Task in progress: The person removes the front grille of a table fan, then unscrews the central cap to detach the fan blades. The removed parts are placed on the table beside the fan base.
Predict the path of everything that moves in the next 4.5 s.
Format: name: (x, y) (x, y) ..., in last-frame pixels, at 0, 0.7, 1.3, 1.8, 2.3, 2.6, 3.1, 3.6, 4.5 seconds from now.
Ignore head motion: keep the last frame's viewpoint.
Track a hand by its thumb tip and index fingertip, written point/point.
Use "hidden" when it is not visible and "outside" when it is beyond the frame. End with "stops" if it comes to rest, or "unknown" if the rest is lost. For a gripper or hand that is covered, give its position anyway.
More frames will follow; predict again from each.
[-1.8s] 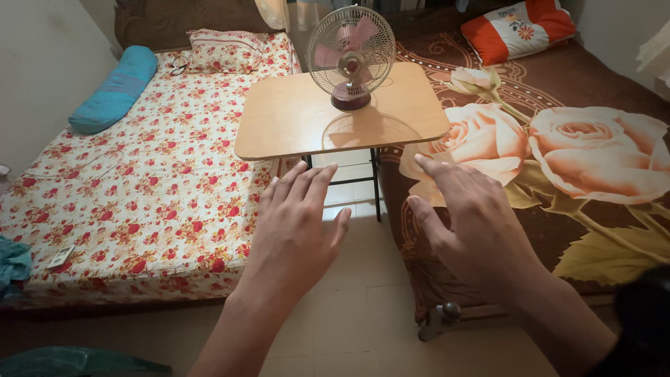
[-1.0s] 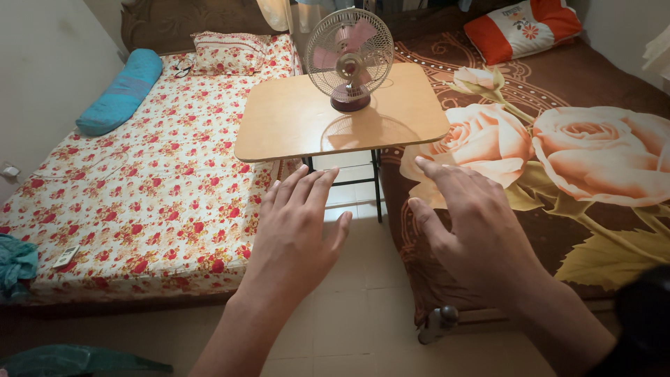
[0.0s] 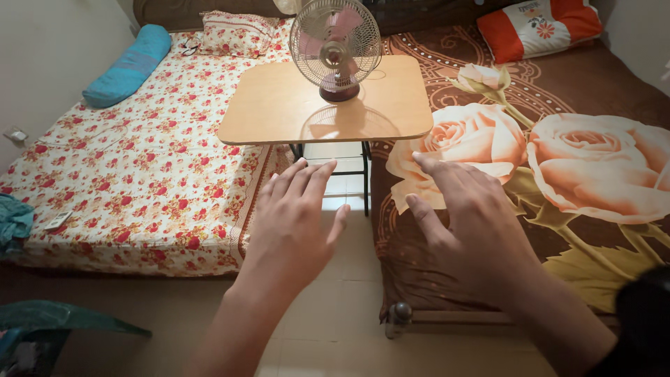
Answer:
left hand: (345, 208)/(327, 161) (334, 193)/(319, 150) (298, 142)/(292, 111) (291, 117)/(287, 90) (323, 86)/(319, 63) (332, 73)/(327, 51) (315, 59)/(312, 46) (292, 69)/(291, 57) (306, 82)/(298, 61)
right hand: (415, 200)/(422, 158) (391, 184)/(396, 148) (329, 131)/(341, 107) (320, 105)/(332, 85) (355, 73)/(361, 56) (365, 59)/(368, 42) (347, 47)/(351, 32) (348, 59)/(358, 50) (365, 81)/(383, 58)

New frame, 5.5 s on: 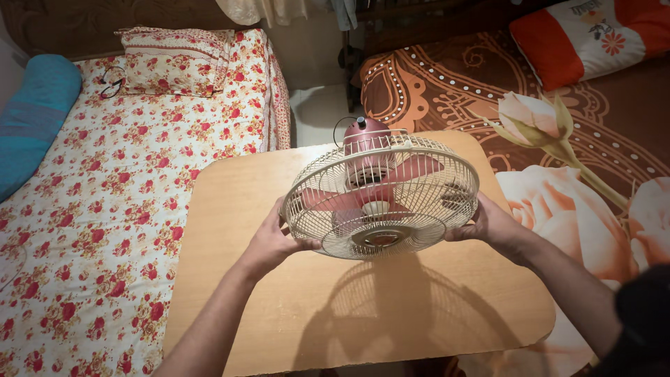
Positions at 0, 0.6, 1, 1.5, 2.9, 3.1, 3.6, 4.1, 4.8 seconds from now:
table fan with pink blades: (379, 199) (379, 205) (377, 219) (371, 235) (375, 235) (377, 234) (377, 234) (373, 239) (376, 243)
left hand: (321, 246)/(304, 194) (308, 212)/(299, 199) (294, 206)/(299, 222) (305, 222)/(308, 239) (319, 226)/(283, 205) (328, 232)/(285, 196) (338, 240)/(285, 190) (360, 193)/(313, 161) (379, 189)/(331, 155)
right hand: (443, 236)/(440, 193) (457, 213)/(446, 197) (459, 204)/(443, 212) (444, 211)/(426, 228) (446, 206)/(442, 219) (446, 206)/(445, 218) (445, 204)/(443, 210) (422, 170)/(420, 180) (373, 155)/(376, 163)

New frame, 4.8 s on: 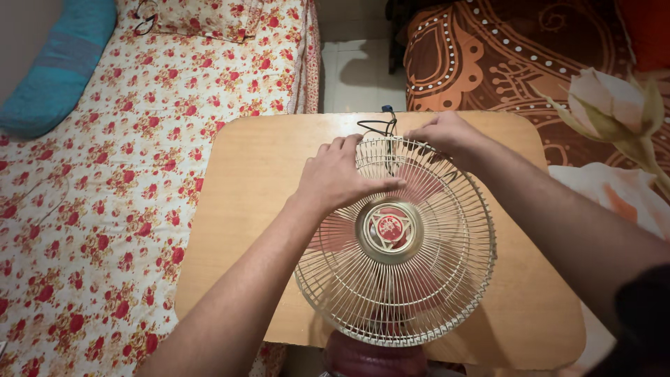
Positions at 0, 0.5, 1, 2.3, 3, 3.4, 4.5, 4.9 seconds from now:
left hand: (402, 188)/(355, 134) (402, 203)/(358, 132) (404, 203)/(362, 137) (401, 199)/(363, 146) (400, 200)/(362, 150) (396, 199)/(363, 132) (393, 200)/(377, 143) (390, 200)/(376, 147)
right hand: (406, 135)/(409, 143) (408, 136)/(408, 141) (394, 133)/(397, 153) (387, 138)/(397, 150) (389, 138)/(398, 153) (412, 140)/(403, 146) (402, 147)/(397, 156) (402, 148)/(399, 156)

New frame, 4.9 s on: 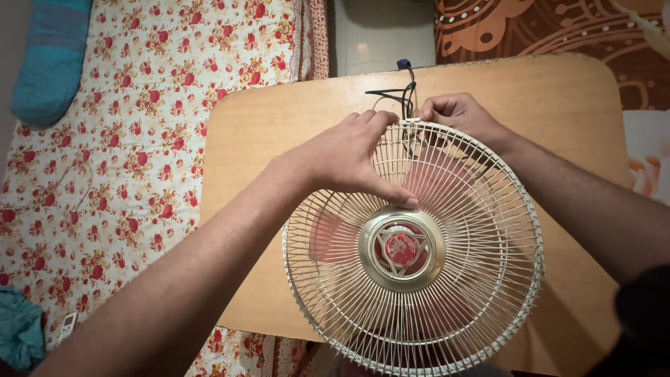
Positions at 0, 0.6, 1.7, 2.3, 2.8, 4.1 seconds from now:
table fan with pink blades: (407, 248) (408, 247) (406, 250) (405, 248) (399, 245) (394, 239)
left hand: (405, 205)/(389, 121) (409, 202)/(398, 121) (405, 206)/(397, 126) (405, 206)/(393, 121) (395, 202)/(384, 115) (380, 200)/(367, 111)
right hand: (424, 113)/(421, 123) (440, 118)/(421, 123) (423, 107)/(415, 128) (426, 100)/(414, 124) (512, 156)/(489, 163) (548, 243)/(535, 228)

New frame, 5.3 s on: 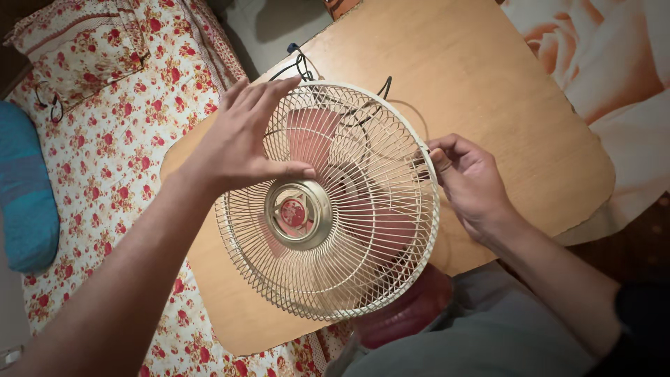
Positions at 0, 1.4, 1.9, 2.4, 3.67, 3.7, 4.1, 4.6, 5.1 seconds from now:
table fan with pink blades: (321, 204) (329, 203) (334, 203) (339, 210) (316, 213) (317, 214) (323, 206) (311, 202) (234, 235)
left hand: (314, 179)/(292, 79) (328, 181)/(336, 85) (329, 181)/(336, 88) (329, 195)/(344, 101) (301, 161)/(276, 93) (291, 153)/(263, 96) (224, 254)/(237, 240) (225, 266)/(217, 238) (206, 266)/(199, 237)
right hand: (435, 151)/(425, 151) (439, 154)/(426, 155) (445, 146)/(423, 152) (444, 137)/(424, 154) (397, 210)/(421, 159) (398, 210)/(421, 159) (400, 204)/(429, 174) (425, 202)/(453, 190) (180, 172)/(181, 132)

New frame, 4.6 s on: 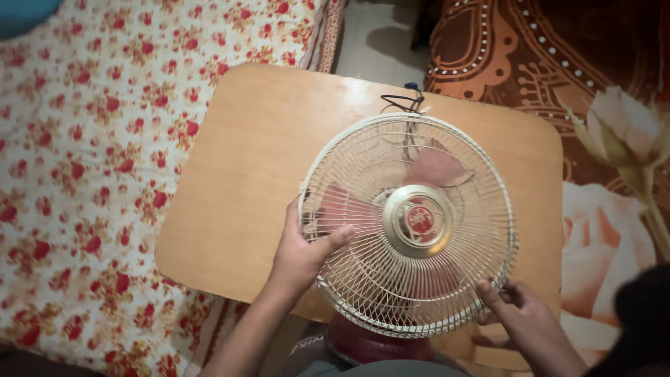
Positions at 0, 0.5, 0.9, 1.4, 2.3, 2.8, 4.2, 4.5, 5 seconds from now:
table fan with pink blades: (410, 225) (388, 214) (385, 210) (389, 208) (376, 204) (380, 202) (428, 236) (427, 238) (433, 239)
left hand: (348, 228)/(320, 193) (340, 218)/(309, 180) (335, 211)/(306, 175) (298, 187)/(304, 168) (314, 171)/(309, 171) (317, 172)/(306, 164) (363, 234)/(316, 206) (379, 242)/(314, 203) (387, 236)/(323, 196)
right hand: (481, 286)/(490, 289) (381, 133)/(395, 104) (319, 141)/(327, 136) (322, 140)/(329, 136) (319, 142)/(329, 140) (319, 140)/(331, 135) (520, 244)/(537, 240) (517, 254)/(503, 259) (517, 256)/(500, 255)

